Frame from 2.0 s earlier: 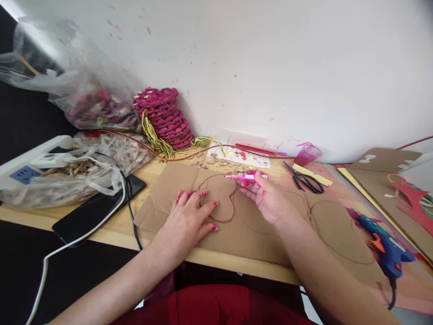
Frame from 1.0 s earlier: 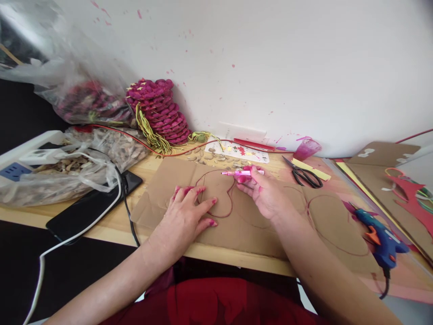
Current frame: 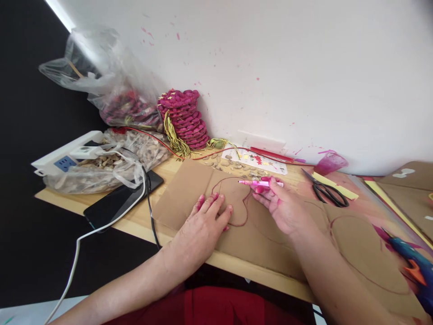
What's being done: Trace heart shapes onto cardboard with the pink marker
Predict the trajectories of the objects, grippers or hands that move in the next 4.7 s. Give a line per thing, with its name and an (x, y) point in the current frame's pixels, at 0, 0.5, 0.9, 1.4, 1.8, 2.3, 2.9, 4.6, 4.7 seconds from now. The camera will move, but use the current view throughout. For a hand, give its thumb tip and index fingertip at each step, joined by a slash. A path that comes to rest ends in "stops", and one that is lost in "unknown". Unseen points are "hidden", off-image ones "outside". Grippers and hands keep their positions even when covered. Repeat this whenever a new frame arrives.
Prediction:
pink marker: (260, 183) (261, 183) (267, 180) (328, 174) (374, 145) (339, 155) (339, 154) (316, 168) (297, 180)
left hand: (222, 222)/(230, 209) (221, 222)/(230, 210) (221, 220)/(233, 209) (221, 219)/(233, 211) (217, 220)/(231, 212) (215, 221)/(230, 213) (213, 223)/(230, 214) (225, 218)/(232, 204) (226, 218)/(232, 204)
right hand: (267, 175)/(266, 181) (268, 174)/(268, 180) (276, 172)/(273, 179) (344, 163)/(341, 175) (378, 137)/(373, 145) (333, 155)/(335, 158) (334, 155)/(335, 158) (334, 154)/(332, 172) (314, 165)/(312, 179)

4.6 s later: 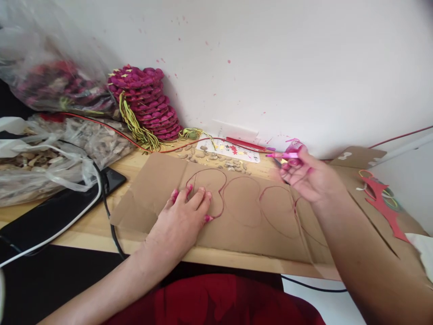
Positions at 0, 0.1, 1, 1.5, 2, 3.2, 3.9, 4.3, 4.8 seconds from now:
pink marker: (283, 155) (267, 167) (196, 163) (186, 166) (187, 166) (188, 165) (205, 158) (210, 155) (217, 153)
left hand: (201, 211)/(208, 196) (202, 211)/(208, 196) (211, 207)/(209, 193) stops
right hand: (297, 141)/(296, 158) (281, 152)/(280, 165) (190, 156)/(197, 162) (180, 161)/(186, 166) (180, 160)/(185, 165) (182, 160)/(187, 164) (201, 149)/(206, 154) (207, 147)/(212, 152) (213, 146)/(217, 151)

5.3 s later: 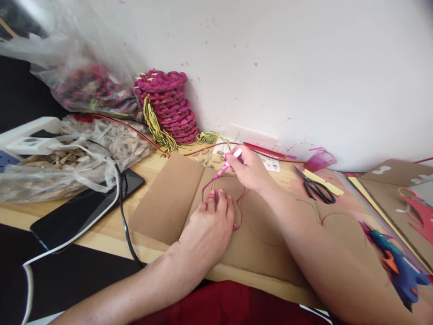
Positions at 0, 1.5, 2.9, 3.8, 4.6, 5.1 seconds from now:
pink marker: (229, 162) (247, 166) (257, 197) (264, 181) (264, 216) (266, 217)
right hand: (225, 154)/(228, 160) (244, 158)/(247, 164) (253, 195)/(254, 199) (263, 176)/(263, 180) (263, 213)/(261, 215) (264, 212)/(264, 217)

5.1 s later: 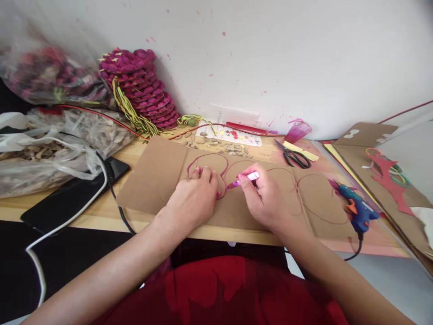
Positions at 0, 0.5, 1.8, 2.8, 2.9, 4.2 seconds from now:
pink marker: (243, 181) (239, 172) (244, 197) (239, 201) (239, 201) (194, 188)
right hand: (241, 176)/(242, 181) (236, 168)/(236, 172) (243, 195)/(242, 197) (236, 201)/(234, 202) (237, 202)/(233, 202) (190, 191)/(187, 188)

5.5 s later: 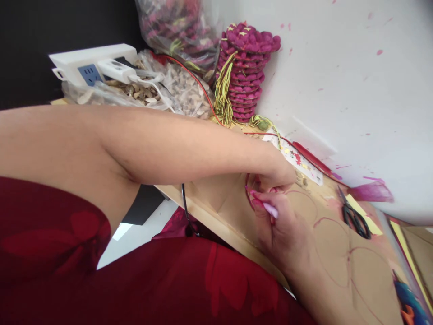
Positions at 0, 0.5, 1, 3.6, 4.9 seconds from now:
pink marker: (262, 203) (258, 192) (275, 229) (290, 241) (325, 235)
long cardboard sheet with traced hearts: (302, 226) (302, 226) (302, 226) (302, 226) (300, 236)
left hand: (259, 192)/(265, 196) (260, 191)/(267, 196) (254, 191)/(270, 190) (258, 188)/(265, 191) (236, 165)/(238, 151)
right hand: (255, 204)/(254, 199) (251, 195)/(249, 191) (271, 232)/(270, 228) (290, 249)/(288, 247) (341, 238)/(331, 237)

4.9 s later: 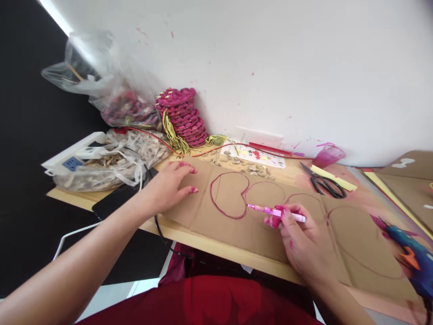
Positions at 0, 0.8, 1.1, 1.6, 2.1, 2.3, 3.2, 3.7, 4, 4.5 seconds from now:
pink marker: (277, 212) (263, 197) (254, 194) (239, 189) (223, 187) (222, 186) (222, 185) (223, 186) (236, 180) (228, 185)
cardboard heart template: (229, 194) (229, 194) (227, 195) (216, 189) (200, 190) (199, 189) (200, 189) (199, 190) (200, 190) (197, 188)
long cardboard sheet with traced hearts: (269, 221) (284, 229) (276, 222) stops
left hand: (195, 185)/(196, 172) (193, 199)/(200, 188) (199, 203)/(199, 185) (201, 207)/(201, 182) (187, 196)/(185, 181) (187, 197)/(185, 181) (188, 205)/(188, 188) (188, 206)/(192, 194) (189, 208)/(193, 196) (192, 210)/(201, 193)
right hand: (285, 209)/(283, 212) (260, 197)/(255, 192) (248, 195)/(247, 190) (230, 194)/(231, 187) (216, 193)/(215, 185) (216, 191)/(215, 184) (215, 195)/(215, 184) (215, 196)/(216, 185) (229, 187)/(230, 179) (221, 195)/(218, 186)

